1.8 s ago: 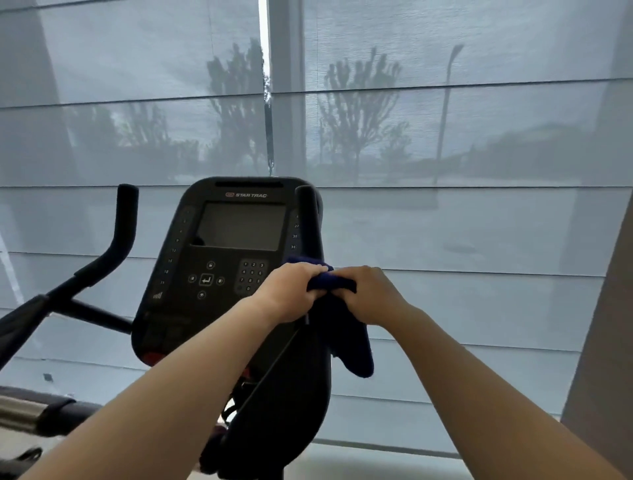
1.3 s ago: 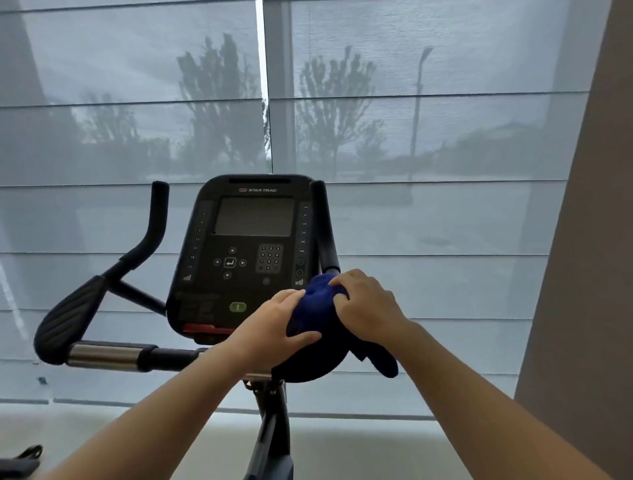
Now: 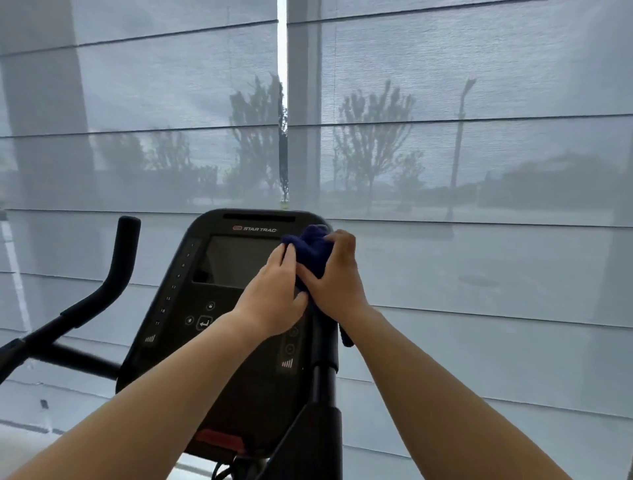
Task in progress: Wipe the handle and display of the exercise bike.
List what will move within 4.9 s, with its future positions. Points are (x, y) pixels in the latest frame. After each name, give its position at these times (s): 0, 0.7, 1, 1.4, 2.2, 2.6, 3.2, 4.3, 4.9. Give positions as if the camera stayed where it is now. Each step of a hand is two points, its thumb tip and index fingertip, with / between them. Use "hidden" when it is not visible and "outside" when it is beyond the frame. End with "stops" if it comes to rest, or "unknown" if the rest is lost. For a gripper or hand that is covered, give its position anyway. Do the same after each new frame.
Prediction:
blue cleaning cloth: (313, 253) (325, 297) (342, 367) (248, 444) outside outside outside outside outside
left hand: (308, 289)/(293, 237) (317, 329)/(317, 321) (320, 379)/(313, 373) (204, 473)/(226, 416) outside/(269, 460) outside/(273, 435) outside outside outside
right hand: (294, 261)/(324, 235) (319, 312)/(331, 283) (325, 370)/(331, 356) (224, 431)/(257, 395) outside/(273, 439) (276, 473)/(271, 427) outside outside outside

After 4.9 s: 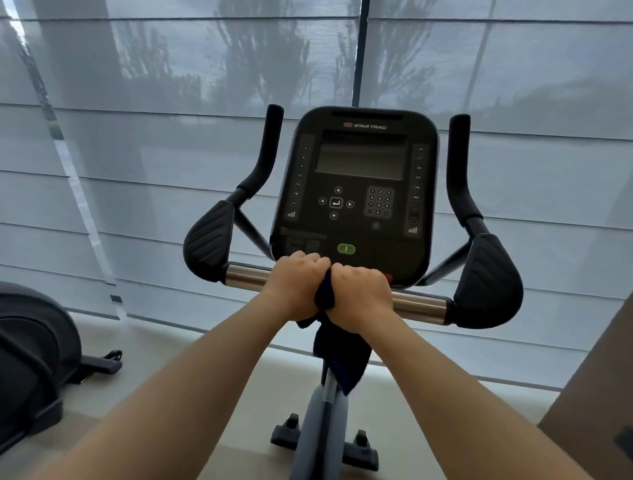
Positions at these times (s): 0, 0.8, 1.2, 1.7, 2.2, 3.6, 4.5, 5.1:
blue cleaning cloth: (331, 322) (274, 301) (277, 320) (275, 318) (394, 307) (402, 316) (175, 413) outside
left hand: (323, 296)/(322, 275) (270, 298)/(275, 272) (270, 285)/(271, 265) (265, 298)/(274, 262) (396, 319)/(392, 257) (389, 324)/(398, 287) (182, 357)/(205, 347) outside
right hand: (327, 295)/(336, 283) (267, 293)/(282, 275) (268, 289)/(280, 274) (273, 288)/(283, 266) (399, 311)/(407, 269) (396, 330)/(406, 298) (157, 453)/(216, 389) outside

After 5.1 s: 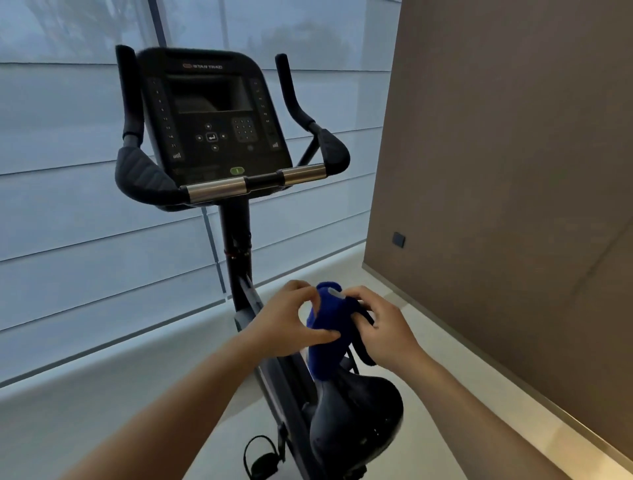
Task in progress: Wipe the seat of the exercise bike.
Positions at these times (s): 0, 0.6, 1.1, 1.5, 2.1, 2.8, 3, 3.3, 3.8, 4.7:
blue cleaning cloth: (331, 325) (328, 319) (288, 305) (314, 328) (373, 333) (363, 387) (363, 385) (375, 369) (353, 382) (368, 394)
left hand: (337, 334)/(324, 315) (345, 310)/(344, 278) (307, 281)/(319, 273) (321, 294)/(330, 283) (348, 304)/(381, 300) (333, 369)/(352, 347) (342, 377)/(357, 341) (347, 345)/(358, 336) (325, 366)/(342, 362) (340, 373)/(370, 361)
right hand: (353, 313)/(336, 299) (343, 307)/(345, 291) (312, 279)/(313, 276) (341, 295)/(333, 296) (403, 310)/(402, 311) (343, 367)/(360, 353) (360, 369)/(361, 359) (386, 367)/(374, 348) (362, 360)/(372, 354) (365, 375)/(390, 373)

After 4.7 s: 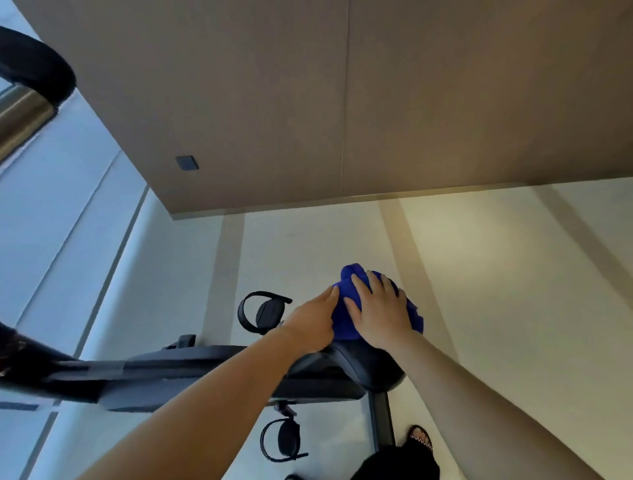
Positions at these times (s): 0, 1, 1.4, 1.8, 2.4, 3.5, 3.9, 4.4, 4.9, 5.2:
blue cleaning cloth: (364, 305) (360, 303) (362, 315) (353, 314) (345, 314) (278, 331) (319, 321) (363, 322) (356, 320) (365, 324)
left hand: (330, 319)/(337, 281) (347, 298)/(341, 291) (367, 325)/(348, 305) (358, 324)/(331, 305) (356, 334)/(329, 333) (287, 343)/(276, 327) (331, 337)/(311, 317) (371, 348)/(351, 317) (310, 340)/(304, 312) (336, 321)/(329, 312)
right hand: (347, 296)/(355, 272) (354, 306)/(353, 290) (371, 320)/(359, 302) (358, 309)/(339, 298) (359, 317)/(330, 318) (284, 338)/(267, 329) (332, 327)/(312, 317) (375, 338)/(354, 318) (341, 321)/(356, 292) (343, 328)/(361, 298)

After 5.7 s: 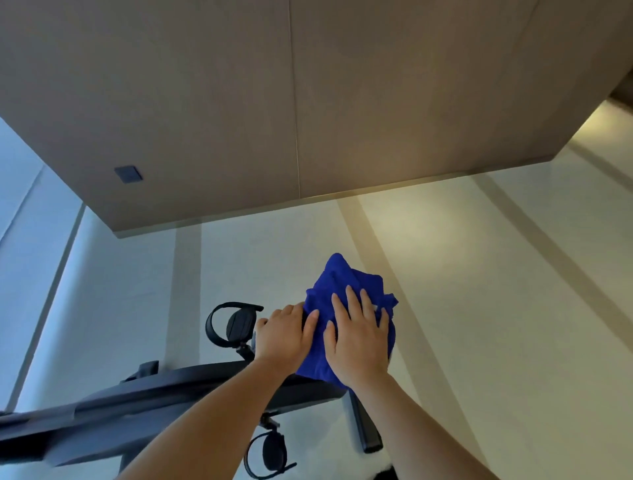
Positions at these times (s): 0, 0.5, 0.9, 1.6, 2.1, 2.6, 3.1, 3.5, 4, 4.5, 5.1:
blue cleaning cloth: (344, 315) (339, 313) (339, 314) (342, 320) (346, 326) (361, 340) (353, 321) (370, 295) (322, 295) (339, 223) (385, 257)
left hand: (313, 310)/(304, 322) (313, 299)/(302, 300) (313, 300)/(304, 302) (337, 299)/(335, 275) (338, 323)/(342, 293) (338, 343)/(353, 311) (352, 302)/(353, 274) (354, 292)/(334, 245) (300, 290)/(290, 282) (335, 289)/(305, 274) (415, 340)/(377, 333)
right hand: (328, 320)/(335, 294) (324, 301)/(333, 277) (319, 294)/(337, 271) (342, 286)/(350, 270) (344, 309)/(365, 292) (353, 332)/(379, 315) (361, 292)/(366, 275) (362, 259)/(347, 248) (312, 269)/(294, 259) (333, 194)/(315, 188) (369, 228)/(353, 228)

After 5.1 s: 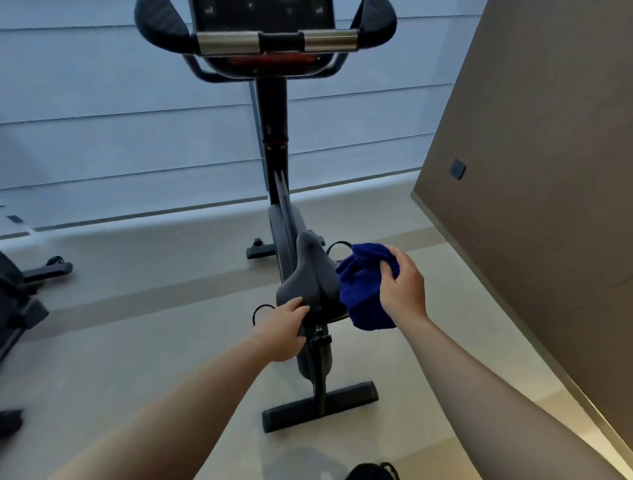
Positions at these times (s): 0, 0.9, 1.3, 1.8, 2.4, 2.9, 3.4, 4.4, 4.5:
blue cleaning cloth: (366, 285) (316, 277) (319, 275) (322, 266) (323, 277) (312, 279) (303, 276) (305, 276) (310, 279)
left hand: (304, 333)/(309, 301) (322, 310)/(297, 289) (323, 300)/(307, 291) (310, 260)/(292, 245) (331, 271)/(308, 269) (307, 265)/(294, 269) (290, 259)/(290, 274) (297, 261)/(285, 273) (305, 266)/(293, 280)
right hand: (385, 260)/(381, 247) (329, 289)/(307, 272) (328, 292)/(312, 278) (324, 243)/(310, 226) (330, 251)/(305, 249) (317, 247)/(295, 245) (313, 251)/(292, 245) (311, 252)/(292, 250) (313, 254)/(293, 252)

